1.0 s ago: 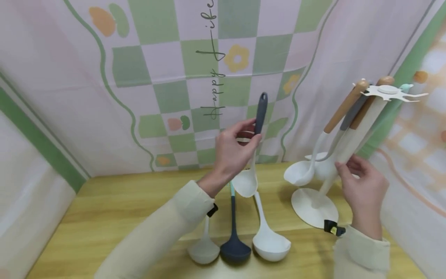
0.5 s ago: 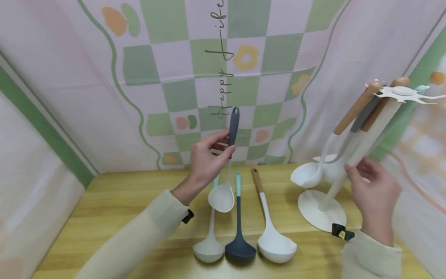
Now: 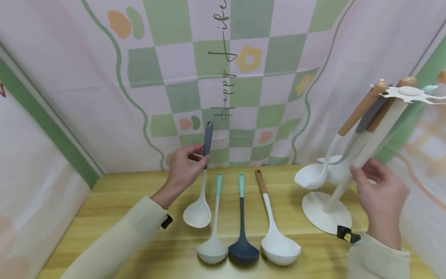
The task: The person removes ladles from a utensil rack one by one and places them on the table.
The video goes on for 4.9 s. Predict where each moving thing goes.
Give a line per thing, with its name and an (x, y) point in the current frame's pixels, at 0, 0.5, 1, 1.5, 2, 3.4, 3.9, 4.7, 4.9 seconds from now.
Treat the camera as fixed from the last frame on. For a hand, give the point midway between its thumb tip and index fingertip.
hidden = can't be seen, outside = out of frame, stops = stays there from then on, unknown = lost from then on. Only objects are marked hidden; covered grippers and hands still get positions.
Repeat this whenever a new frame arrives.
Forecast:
small white ladle with dark grey handle: (204, 177) (185, 196) (186, 212) (184, 213) (184, 215) (201, 221) stops
left hand: (217, 151) (206, 172) (205, 188) (204, 191) (202, 193) (202, 198) stops

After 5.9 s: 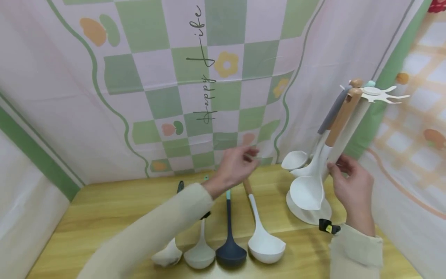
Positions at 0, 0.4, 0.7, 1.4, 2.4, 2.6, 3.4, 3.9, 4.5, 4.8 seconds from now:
large white ladle with wooden handle: (325, 151) (325, 151) (326, 150) (325, 151) (304, 149) (268, 149) (153, 174) (139, 209) (142, 223) (143, 224)
left hand: (269, 157) (337, 135) (348, 127) (347, 127) (320, 126) (283, 128) (167, 148) (157, 177) (160, 189) (162, 195)

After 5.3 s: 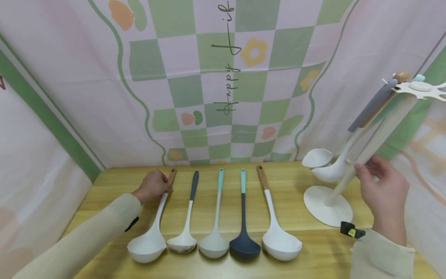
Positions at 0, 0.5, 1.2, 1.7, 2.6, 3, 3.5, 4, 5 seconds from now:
left hand: (179, 188) (178, 188) (178, 190) (178, 191) (177, 190) (177, 191) (178, 191) (178, 191) (288, 150)

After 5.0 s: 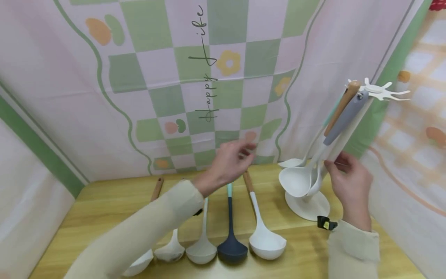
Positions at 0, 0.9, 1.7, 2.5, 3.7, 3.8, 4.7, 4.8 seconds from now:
pale ladle with blue-grey handle: (324, 148) (329, 143) (330, 143) (311, 143) (209, 152) (195, 154) (115, 184) (113, 189)
left hand: (265, 151) (343, 132) (343, 134) (326, 128) (216, 136) (200, 138) (128, 160) (128, 165)

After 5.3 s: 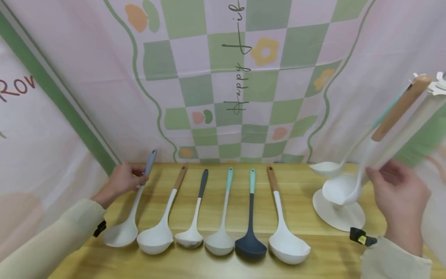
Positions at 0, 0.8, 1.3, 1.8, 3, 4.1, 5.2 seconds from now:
pale ladle with blue-grey handle: (137, 200) (141, 211) (143, 212) (143, 212) (145, 216) stops
left hand: (156, 175) (160, 189) (163, 192) (162, 195) (162, 196) (162, 196) (189, 165)

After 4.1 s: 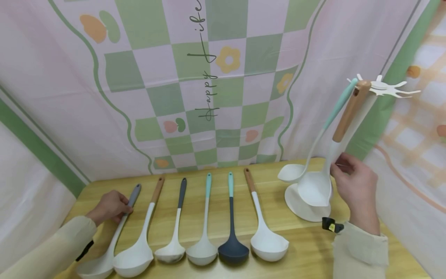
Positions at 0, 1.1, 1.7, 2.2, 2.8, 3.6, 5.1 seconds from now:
white ladle with wooden handle: (334, 147) (334, 147) (334, 147) (335, 147) (335, 147) (332, 144) (147, 156)
left hand: (139, 210) (165, 174) (311, 139) (354, 124) (358, 120) (353, 118) (154, 133)

